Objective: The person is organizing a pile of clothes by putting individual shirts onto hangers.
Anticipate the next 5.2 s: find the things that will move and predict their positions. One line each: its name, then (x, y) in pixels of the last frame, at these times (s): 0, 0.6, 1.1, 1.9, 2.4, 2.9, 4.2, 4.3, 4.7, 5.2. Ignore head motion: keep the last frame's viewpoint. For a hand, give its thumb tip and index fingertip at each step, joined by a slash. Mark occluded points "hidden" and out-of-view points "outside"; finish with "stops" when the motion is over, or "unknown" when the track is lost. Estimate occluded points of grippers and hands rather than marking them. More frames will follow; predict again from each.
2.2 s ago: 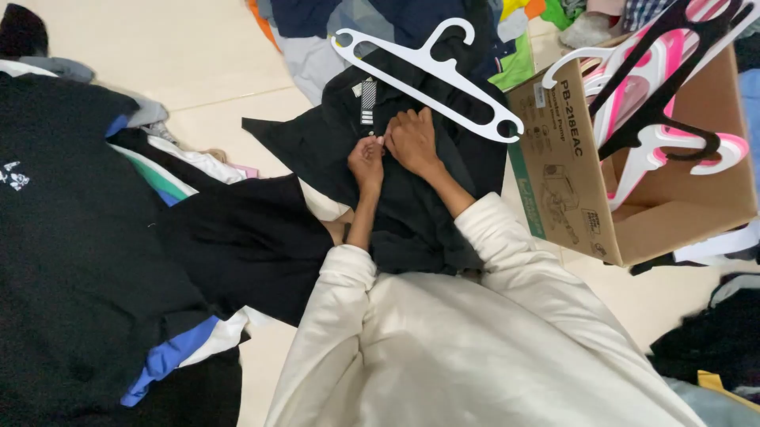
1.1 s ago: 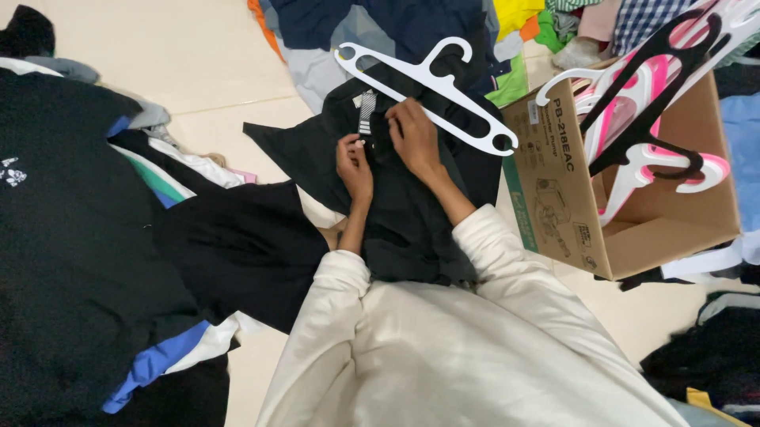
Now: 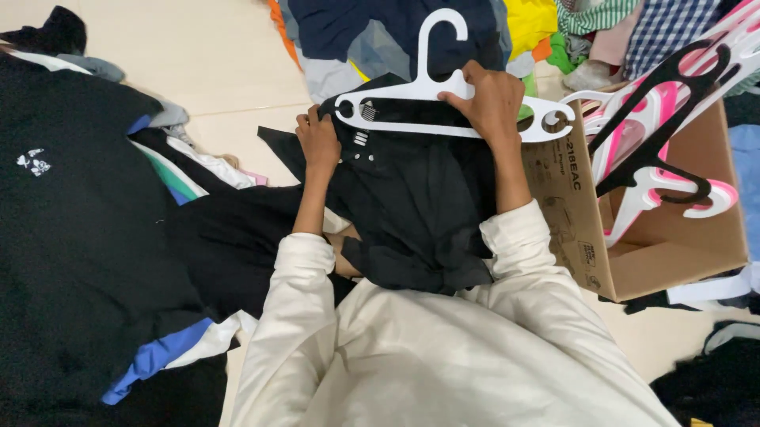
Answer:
black polo shirt with white buttons: (404, 196) (399, 193) (396, 195) (389, 196) (386, 190) (378, 189) (377, 183) (377, 183) (373, 171) (379, 161)
white plastic hanger: (445, 97) (388, 111) (371, 117) (329, 108) (324, 112) (317, 120) (312, 120) (307, 118) (288, 108) (290, 106)
left hand: (328, 140)/(329, 122) (357, 126)/(359, 93) (345, 125)/(330, 132) (306, 122)/(300, 137) (309, 127)/(287, 143) (301, 131)/(274, 150) (315, 138)/(302, 151) (314, 135)/(304, 150) (288, 124)/(270, 148) (287, 126)/(270, 148)
right hand: (438, 94)/(469, 83) (380, 110)/(404, 96) (364, 121)/(391, 104) (362, 135)/(360, 118) (407, 114)/(407, 97) (415, 116)/(416, 100) (406, 101)/(390, 80) (399, 102)/(384, 79) (403, 96)/(411, 84) (450, 90)/(450, 90)

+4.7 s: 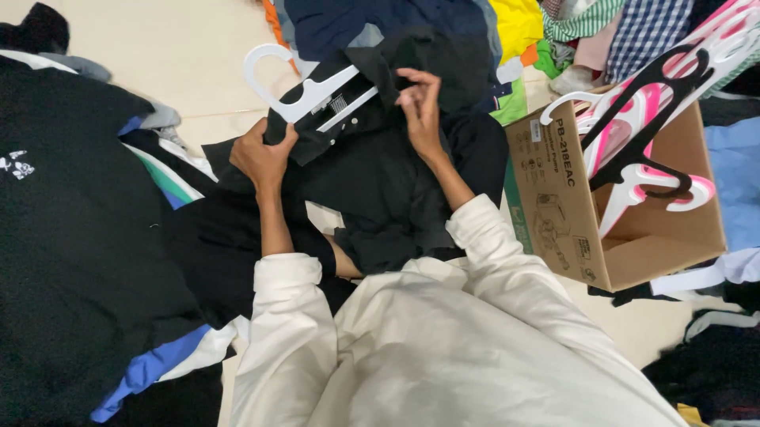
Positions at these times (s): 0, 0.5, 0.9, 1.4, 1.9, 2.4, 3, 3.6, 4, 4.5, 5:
black polo shirt with white buttons: (374, 168) (378, 159) (381, 156) (375, 143) (380, 146) (387, 163) (380, 171) stops
white plastic hanger: (309, 97) (306, 97) (322, 83) (349, 53) (346, 87) stops
left hand: (288, 122)/(269, 146) (284, 125)/(268, 147) (302, 108)/(293, 128) (325, 74)/(305, 52) (367, 147)/(367, 123) (373, 150)/(376, 138) (373, 157)/(373, 152) (370, 151)/(373, 149) (377, 151)/(375, 150) stops
right hand: (405, 93)/(412, 81) (446, 89)/(447, 89) (439, 94)/(443, 82) (371, 197)/(371, 174) (367, 232)/(368, 203) (381, 249)/(381, 252) (372, 150)/(384, 141) (384, 146)/(384, 142) stops

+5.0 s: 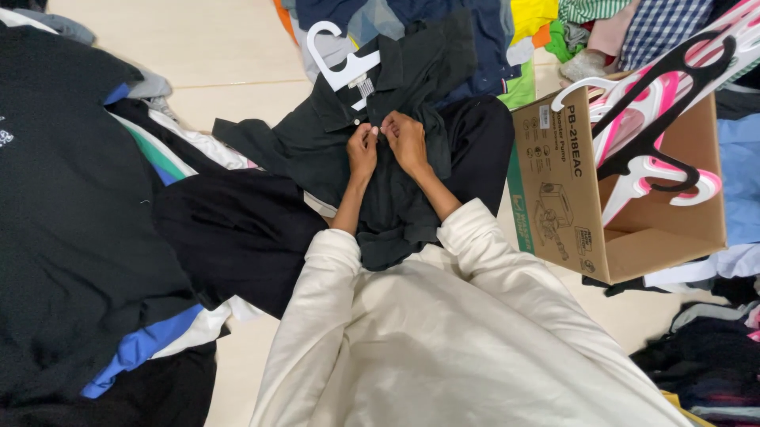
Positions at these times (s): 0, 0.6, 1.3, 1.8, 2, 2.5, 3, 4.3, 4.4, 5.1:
left hand: (375, 127)/(375, 126) (377, 133)/(375, 131) (363, 126)/(362, 109) (371, 120)/(369, 113) (372, 118)/(370, 117) (371, 119)/(370, 116) (370, 118)/(370, 116) (370, 118)/(369, 118) (368, 118)/(367, 118) (357, 106)/(353, 109)
right hand: (383, 130)/(383, 127) (390, 128)/(386, 130) (375, 126)/(363, 106) (385, 116)/(391, 105) (382, 122)/(383, 113) (385, 116)/(382, 112) (382, 118)/(379, 113) (380, 116)/(377, 116) (382, 116)/(378, 116) (379, 109)/(372, 101)

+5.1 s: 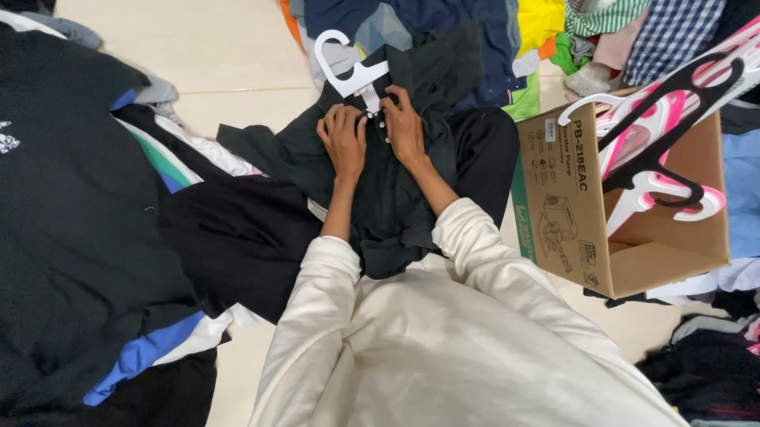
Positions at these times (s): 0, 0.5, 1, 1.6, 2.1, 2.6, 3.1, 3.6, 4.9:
left hand: (365, 114)/(360, 116) (365, 113)/(364, 117) (365, 116)/(361, 121) (367, 116)/(366, 125) (370, 119)/(367, 124) (375, 122)/(372, 124) (371, 120)/(369, 123) (373, 124)/(370, 123) (342, 104)/(342, 91)
right hand: (387, 118)/(380, 109) (380, 118)/(374, 116) (379, 121)/(375, 121) (378, 123)/(372, 123) (380, 124)/(386, 123) (377, 124)/(378, 121) (377, 123)/(380, 117) (377, 123)/(378, 118) (390, 103)/(389, 93)

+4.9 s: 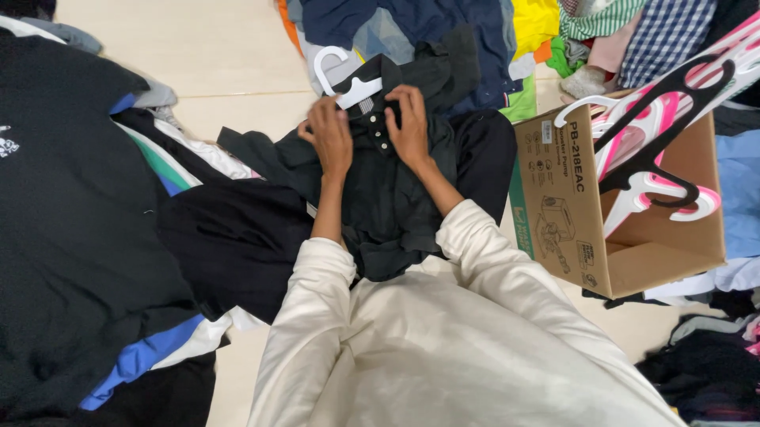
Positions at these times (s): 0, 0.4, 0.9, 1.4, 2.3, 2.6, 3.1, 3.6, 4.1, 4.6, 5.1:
black polo shirt with white buttons: (378, 168) (375, 173) (377, 161) (381, 164) (339, 158) (247, 174) (69, 229) (37, 202) (86, 195) (87, 191) (50, 197)
white plastic hanger: (359, 91) (354, 94) (370, 64) (370, 68) (276, 50) (126, 87) outside outside outside outside outside
left hand: (341, 109)/(341, 96) (317, 128)/(317, 114) (276, 109)/(283, 107) (318, 108)/(304, 86) (183, 128)/(163, 136) outside outside outside outside outside outside
right hand: (388, 107)/(387, 97) (373, 94)/(365, 75) (400, 58)/(387, 50) (429, 32)/(430, 35) (360, 19)/(376, 0) (238, 17)/outside outside outside outside outside outside

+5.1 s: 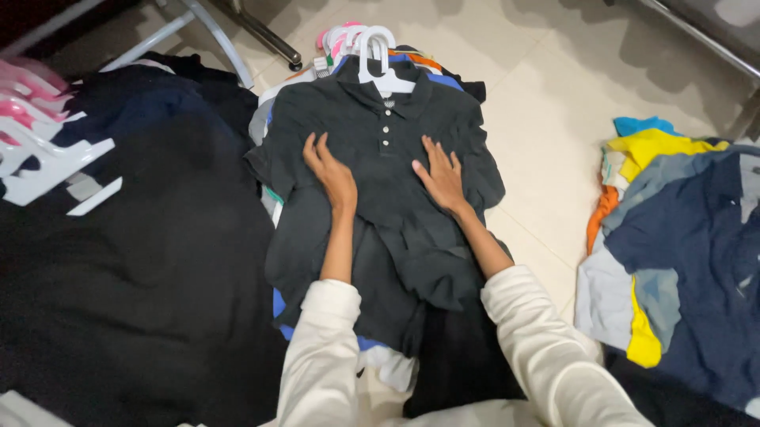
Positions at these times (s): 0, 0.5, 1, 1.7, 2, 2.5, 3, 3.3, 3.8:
black polo shirt with white buttons: (386, 190) (401, 187) (388, 199) (375, 212) (371, 213) (366, 211) (363, 192) stops
left hand: (328, 154)/(326, 134) (383, 224)/(379, 207) (294, 241)/(272, 220) (411, 248)/(391, 218) (416, 253)/(396, 215) (420, 287)/(397, 218) (441, 258)/(435, 228) (550, 273)/(556, 249) (691, 358)/(693, 340)
right hand: (413, 161)/(423, 138) (442, 290)/(435, 267) (374, 293)/(376, 274) (461, 308)/(446, 268) (436, 292)/(430, 283) (417, 319)/(405, 289) (437, 327)/(437, 303) (527, 312)/(531, 286) (695, 353)/(733, 350)

